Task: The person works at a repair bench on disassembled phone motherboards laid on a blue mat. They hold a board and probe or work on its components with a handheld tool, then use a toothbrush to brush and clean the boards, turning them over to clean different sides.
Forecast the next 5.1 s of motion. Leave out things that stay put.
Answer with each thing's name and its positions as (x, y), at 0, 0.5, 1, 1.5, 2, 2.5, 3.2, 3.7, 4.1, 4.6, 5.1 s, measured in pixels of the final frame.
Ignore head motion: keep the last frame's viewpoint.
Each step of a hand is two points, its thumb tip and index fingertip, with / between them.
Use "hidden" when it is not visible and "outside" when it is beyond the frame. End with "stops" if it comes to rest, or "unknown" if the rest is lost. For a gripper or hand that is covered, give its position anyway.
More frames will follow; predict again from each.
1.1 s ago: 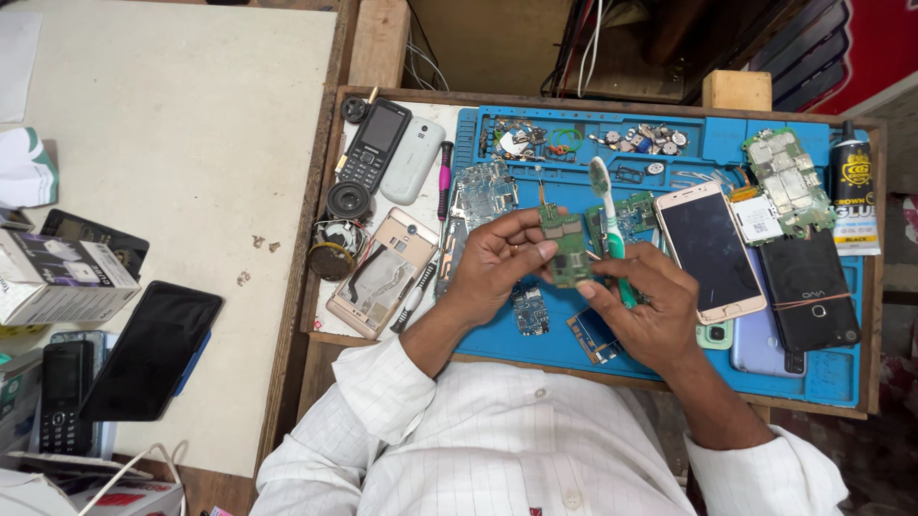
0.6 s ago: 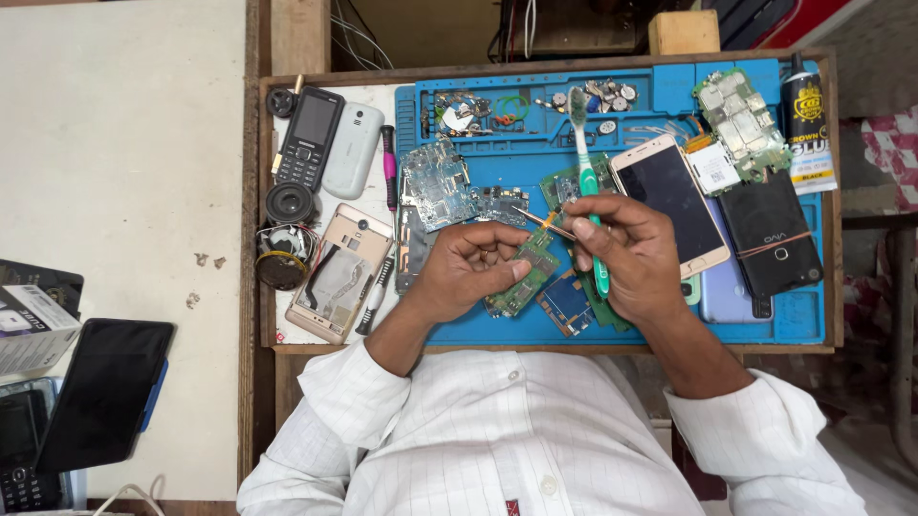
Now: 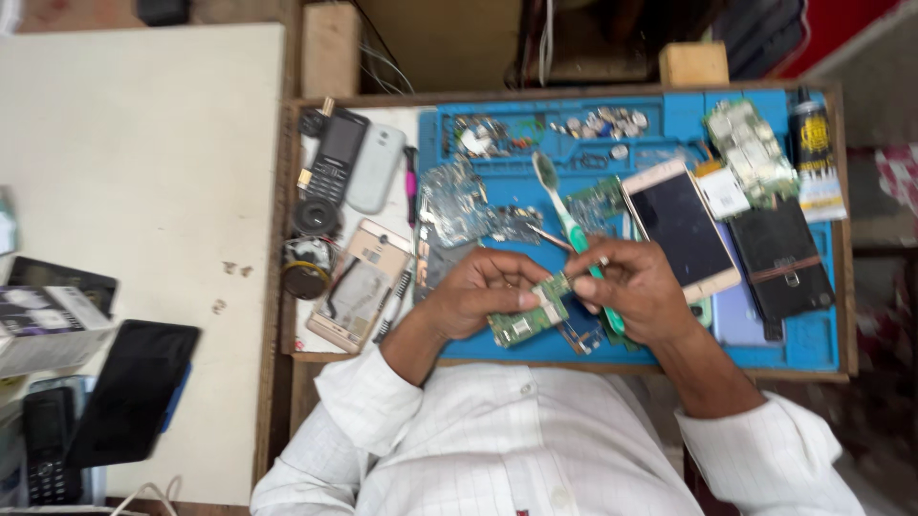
small green phone motherboard: (532, 311) (527, 312) (530, 320) (539, 321) (525, 266) (511, 251) (478, 240) (471, 232) (471, 240) (481, 238) (492, 238)
green and white toothbrush: (577, 241) (568, 239) (568, 248) (576, 242) (576, 231) (552, 249) (553, 251) (557, 249) (551, 257) (550, 261) (544, 264)
left hand: (528, 299)/(549, 286) (522, 304)/(547, 289) (525, 311)/(549, 297) (532, 315)/(554, 295) (512, 269)/(514, 258) (498, 253)/(489, 257) (480, 247)/(482, 217) (451, 227)/(477, 195) (439, 221)/(482, 197) (448, 229)/(484, 194) (482, 243)/(491, 199)
right hand: (581, 285)/(572, 271) (576, 287)/(570, 274) (577, 293)/(571, 282) (582, 284)/(576, 274) (574, 271)/(563, 258) (550, 285)/(542, 287) (554, 278)/(536, 275) (566, 274)/(556, 230) (561, 280)/(548, 241) (560, 283)/(557, 256) (557, 286)/(548, 249)

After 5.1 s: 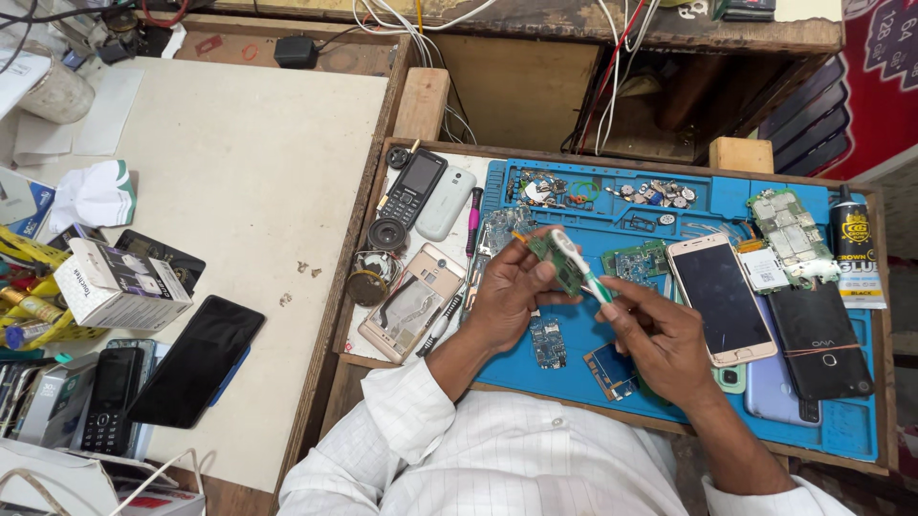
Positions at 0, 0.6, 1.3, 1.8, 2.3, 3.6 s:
small green phone motherboard: (555, 261) (543, 253) (522, 239) (545, 259) (558, 277) (588, 295)
green and white toothbrush: (600, 292) (588, 291) (585, 292) (588, 293) (597, 294) (646, 260)
left hand: (548, 262)/(557, 227) (535, 254)/(537, 219) (521, 244)/(514, 209) (532, 252)/(549, 225) (543, 261)/(569, 244) (573, 313)/(576, 268)

